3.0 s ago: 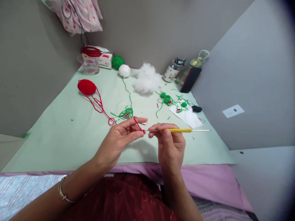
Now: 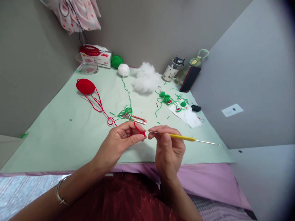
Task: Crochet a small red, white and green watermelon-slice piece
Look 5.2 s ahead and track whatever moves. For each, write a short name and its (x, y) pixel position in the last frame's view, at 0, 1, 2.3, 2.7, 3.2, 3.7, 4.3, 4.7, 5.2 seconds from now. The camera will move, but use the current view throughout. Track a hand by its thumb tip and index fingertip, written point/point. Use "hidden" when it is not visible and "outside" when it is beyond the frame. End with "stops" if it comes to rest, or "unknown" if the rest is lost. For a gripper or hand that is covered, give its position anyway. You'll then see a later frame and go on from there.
yellow-handled crochet hook: (178, 137) (179, 141) (171, 129) (176, 134) (177, 143) (168, 135) (170, 133) (172, 131) (174, 143)
left hand: (146, 135)/(144, 134) (144, 132)/(141, 127) (144, 130)/(144, 127) (146, 130)/(143, 131) (144, 131)/(141, 131) (144, 131)/(142, 121) (142, 128)/(139, 114) (141, 128)/(143, 119) (143, 129)/(146, 121)
right hand: (164, 133)/(157, 133) (162, 135)/(155, 136) (165, 128)/(158, 131) (165, 131)/(158, 132) (162, 136)/(155, 135) (158, 132)/(150, 132) (154, 130)/(148, 129) (160, 129)/(153, 130) (157, 135)/(148, 132)

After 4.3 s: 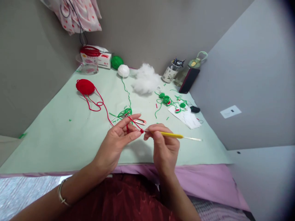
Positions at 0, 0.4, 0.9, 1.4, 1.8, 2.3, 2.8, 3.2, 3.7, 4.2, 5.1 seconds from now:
yellow-handled crochet hook: (170, 134) (172, 132) (174, 144) (155, 157) (177, 137) (156, 155) (157, 156) (177, 136) (171, 144) (175, 127) (176, 139)
left hand: (142, 129)/(139, 115) (141, 129)/(143, 120) (143, 130)/(146, 121) (145, 129)/(145, 119) (141, 127)/(144, 121) (146, 129)/(146, 119) (147, 133)/(143, 116) (142, 129)/(144, 122) (143, 131)/(146, 123) (144, 135)/(147, 123) (143, 130)/(145, 121)
right hand: (154, 131)/(148, 130) (160, 130)/(152, 130) (156, 136)/(148, 133) (145, 137)/(139, 132) (164, 131)/(158, 130) (144, 137)/(139, 132) (146, 137)/(142, 132) (163, 134)/(154, 132) (154, 137)/(146, 133) (164, 128)/(158, 131) (159, 133)/(154, 130)

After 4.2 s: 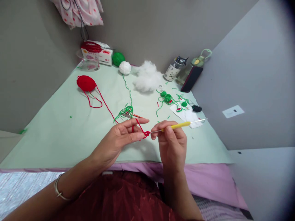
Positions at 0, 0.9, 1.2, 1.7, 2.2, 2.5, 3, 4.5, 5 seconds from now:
yellow-handled crochet hook: (177, 126) (179, 137) (173, 134) (173, 137) (169, 139) (167, 135) (170, 136) (163, 140) (167, 137)
small red crochet piece: (147, 134) (144, 128) (148, 131) (147, 133) (147, 131) (148, 131) (149, 137) (150, 148) (147, 135)
left hand: (146, 133)/(148, 121) (144, 128)/(147, 119) (147, 131)/(148, 120) (147, 132)/(150, 122) (150, 133)/(149, 117) (145, 129)/(148, 120) (147, 131)/(153, 120) (142, 148)/(155, 128) (141, 128)/(147, 120)
right hand: (167, 126)/(160, 130) (161, 131)/(156, 128) (159, 128)/(155, 128) (156, 131)/(151, 129) (153, 131)/(149, 130) (150, 132)/(152, 131) (150, 135)/(153, 134) (150, 145)/(154, 145) (149, 134)/(153, 135)

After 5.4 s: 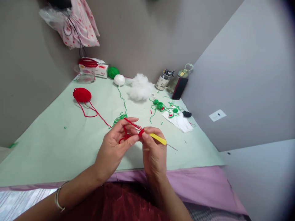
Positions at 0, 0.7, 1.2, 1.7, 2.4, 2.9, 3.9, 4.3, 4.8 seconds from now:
yellow-handled crochet hook: (157, 138) (157, 142) (150, 157) (169, 146) (165, 158) (167, 145) (172, 144) (170, 148) (169, 147)
small red crochet piece: (141, 134) (140, 134) (138, 135) (137, 138) (137, 138) (145, 141) (150, 136) (147, 139) (146, 139)
left hand: (140, 134)/(136, 121) (138, 132)/(137, 122) (140, 135)/(137, 118) (137, 134)/(138, 119) (139, 135)/(141, 125) (140, 137)/(142, 127) (141, 134)/(142, 118) (142, 134)/(142, 120) (140, 132)/(140, 113)
right hand: (142, 132)/(146, 133) (145, 135)/(141, 131) (143, 139)/(138, 132) (152, 142)/(144, 139) (148, 147)/(143, 141) (152, 141)/(147, 141) (156, 137)/(153, 135) (154, 139)/(149, 137) (153, 140)/(148, 139)

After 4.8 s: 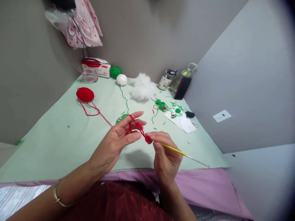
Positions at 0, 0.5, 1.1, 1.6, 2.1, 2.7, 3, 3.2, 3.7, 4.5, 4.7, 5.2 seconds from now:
yellow-handled crochet hook: (171, 148) (172, 150) (166, 163) (164, 169) (165, 170) (170, 159) (168, 146) (168, 146) (175, 144) (161, 153) (168, 153) (174, 138)
small red crochet piece: (148, 139) (149, 137) (147, 137) (146, 138) (146, 140) (147, 139) (144, 138) (145, 138) (142, 136) (144, 140) stops
left hand: (142, 132)/(142, 113) (138, 133)/(140, 121) (141, 129)/(140, 119) (145, 136)/(142, 119) (148, 136)/(142, 116) (148, 137)/(142, 117) (146, 135)/(141, 117) (146, 136)/(140, 117) (144, 134)/(142, 121) (147, 139)/(145, 121) (147, 140)/(147, 127) (145, 139)/(146, 126)
right hand: (155, 140)/(150, 139) (155, 140)/(151, 137) (150, 143)/(149, 138) (148, 147)/(147, 142) (152, 145)/(148, 142) (152, 142)/(151, 138) (153, 138)/(150, 136) (151, 139)/(147, 136) (162, 139)/(156, 137) (149, 140)/(143, 136) (151, 141)/(148, 137) (162, 137)/(154, 137)

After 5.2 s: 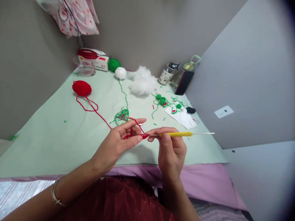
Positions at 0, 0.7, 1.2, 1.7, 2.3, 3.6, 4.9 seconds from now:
yellow-handled crochet hook: (177, 134) (178, 140) (166, 153) (173, 141) (167, 147) (169, 143) (158, 161)
right hand: (164, 133)/(155, 133) (162, 135)/(154, 134) (151, 139)/(147, 135) (156, 136)/(150, 134) (151, 136)/(147, 133) (151, 137)/(147, 134) (149, 141)/(144, 134)

